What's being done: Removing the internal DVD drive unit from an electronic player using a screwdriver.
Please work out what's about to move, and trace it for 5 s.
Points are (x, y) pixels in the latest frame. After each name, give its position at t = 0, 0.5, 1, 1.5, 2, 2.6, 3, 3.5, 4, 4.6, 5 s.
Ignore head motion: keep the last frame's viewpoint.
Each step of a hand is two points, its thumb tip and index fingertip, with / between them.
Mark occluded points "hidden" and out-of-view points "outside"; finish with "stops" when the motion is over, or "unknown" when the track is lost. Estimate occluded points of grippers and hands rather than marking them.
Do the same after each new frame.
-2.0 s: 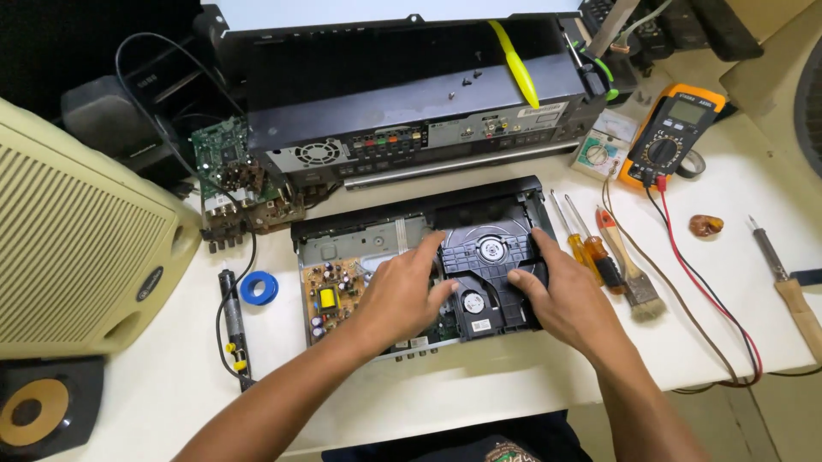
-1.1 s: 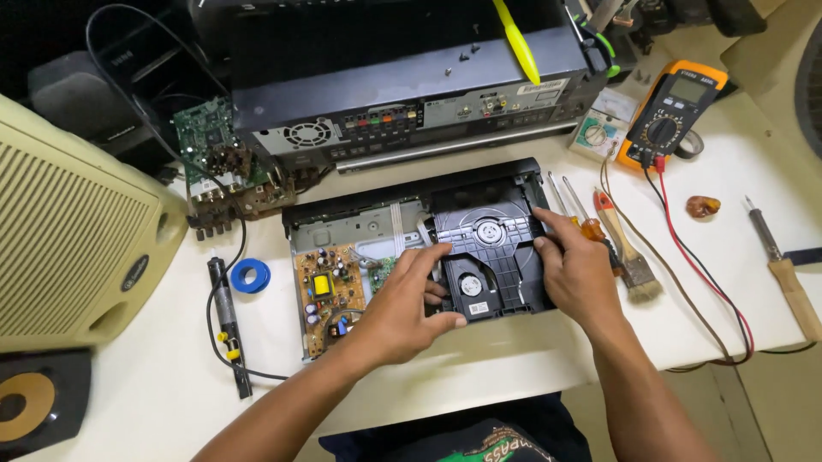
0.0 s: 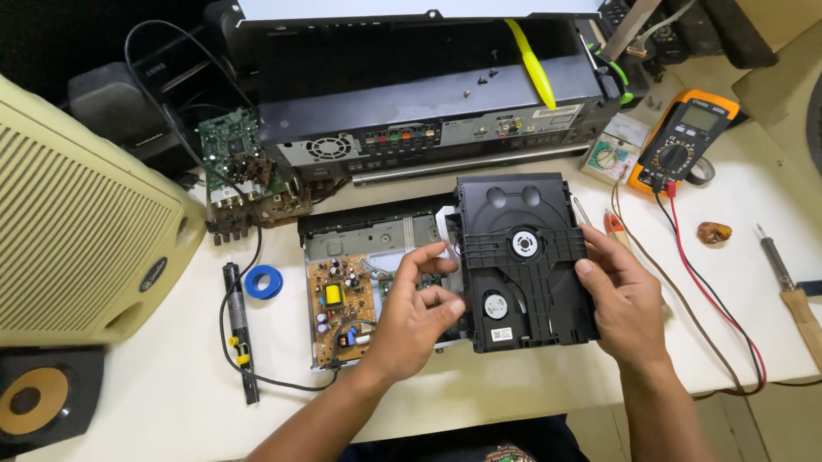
black DVD drive unit: (524, 262) (493, 251) (485, 258) (481, 258) (471, 260) (477, 253) (474, 255) (474, 251) (469, 233) (484, 251) (478, 252)
left hand: (461, 304)/(444, 250) (413, 233)/(406, 208) (406, 231)/(405, 210) (403, 235)/(403, 218) (394, 229)/(399, 216) (395, 224)/(392, 212) (394, 223)/(390, 213) (397, 222)/(386, 204) (412, 259)/(384, 226) (387, 256)/(358, 219) (391, 237)/(375, 203)
right hand: (582, 263)/(582, 229) (552, 241)/(548, 207) (543, 247)/(538, 212) (541, 247)/(535, 210) (534, 258)/(536, 224) (533, 245)/(531, 218) (531, 249)/(530, 221) (532, 245)/(532, 217) (530, 233)/(531, 205) (545, 248)/(547, 218) (543, 250)/(546, 218)

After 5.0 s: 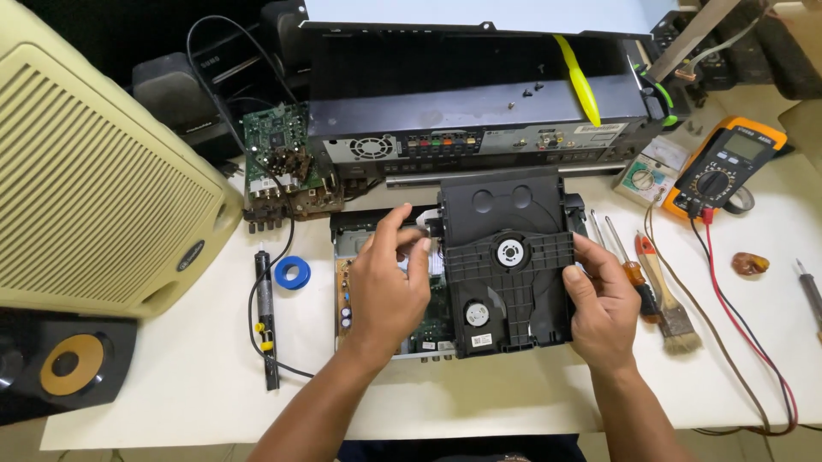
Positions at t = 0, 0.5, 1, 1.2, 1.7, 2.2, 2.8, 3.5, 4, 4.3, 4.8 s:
black DVD drive unit: (509, 263) (497, 266) (492, 262) (485, 256) (474, 245) (478, 245) (471, 250) (476, 250) (471, 252) (471, 251) (488, 257)
small dark screw: hidden hidden hidden hidden hidden hidden hidden hidden hidden (398, 214) (490, 131)
left hand: (425, 242)/(412, 207) (419, 235)/(412, 206) (416, 226)/(397, 200) (411, 220)/(390, 200) (400, 211)/(384, 202) (401, 210)/(387, 207) (398, 217)/(384, 208) (406, 224)/(392, 209) (404, 225)/(383, 210) (400, 224)/(379, 207) (489, 133)/(480, 109)
right hand: (572, 266)/(577, 235) (563, 275)/(569, 243) (560, 267)/(563, 236) (564, 253)/(552, 227) (572, 250)/(548, 220) (568, 250)/(545, 219) (551, 258)/(546, 224) (554, 258)/(552, 227) (547, 261)/(545, 227) (548, 261)/(546, 232) (558, 260)/(557, 229)

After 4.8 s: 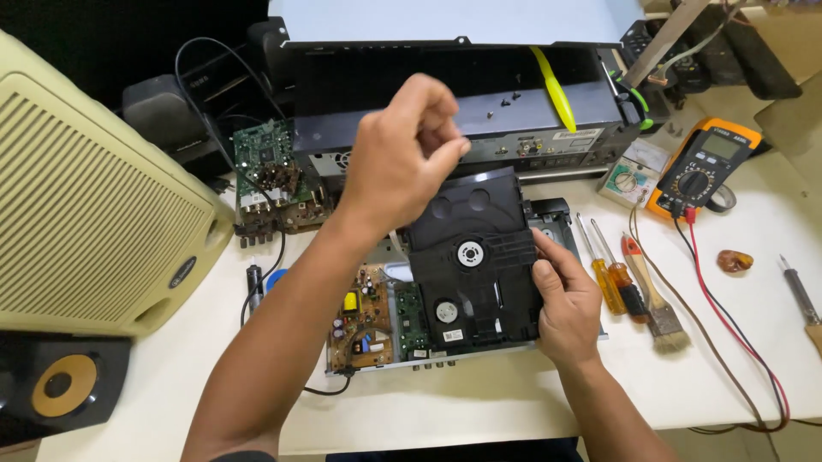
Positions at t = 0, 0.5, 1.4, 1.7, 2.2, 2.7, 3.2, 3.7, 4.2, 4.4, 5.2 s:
black DVD drive unit: (471, 262) (477, 264) (443, 259) (444, 259) (443, 258) (437, 256) (447, 262) (445, 263) (441, 262) (440, 261) (469, 252)
small dark screw: (464, 140) (484, 78) (497, 98) stops
left hand: (462, 142)/(451, 120) (473, 83)/(483, 75) (436, 272)/(411, 237) (437, 271)/(412, 234) (437, 272)/(409, 237) (432, 267)/(400, 228) (434, 278)/(403, 231) (432, 275)/(401, 231) (424, 274)/(394, 233) (425, 271)/(394, 236) (398, 243)/(411, 227)
right hand: (539, 263)/(538, 232) (543, 262)/(541, 235) (555, 259)/(530, 241) (539, 292)/(522, 288) (521, 294)/(520, 282) (527, 302)/(517, 306) (522, 308)/(521, 313) (518, 297)/(513, 296) (552, 116)/(539, 123) (548, 95)/(519, 80) (511, 284)/(507, 242)

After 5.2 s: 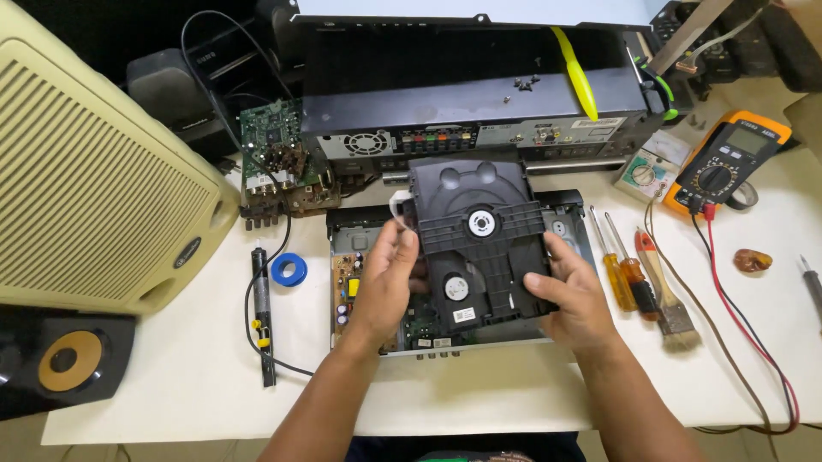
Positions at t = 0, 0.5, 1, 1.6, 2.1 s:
black DVD drive unit: (482, 243) (495, 246) (465, 269) (468, 275) (470, 274)
left hand: (410, 231)/(422, 215) (414, 282)/(400, 248) (418, 265)/(422, 238) (429, 270)/(430, 247) (434, 272)/(416, 243)
right hand: (524, 277)/(521, 234) (543, 283)/(539, 236) (558, 251)/(537, 236) (532, 233)/(540, 223) (535, 228)/(541, 225)

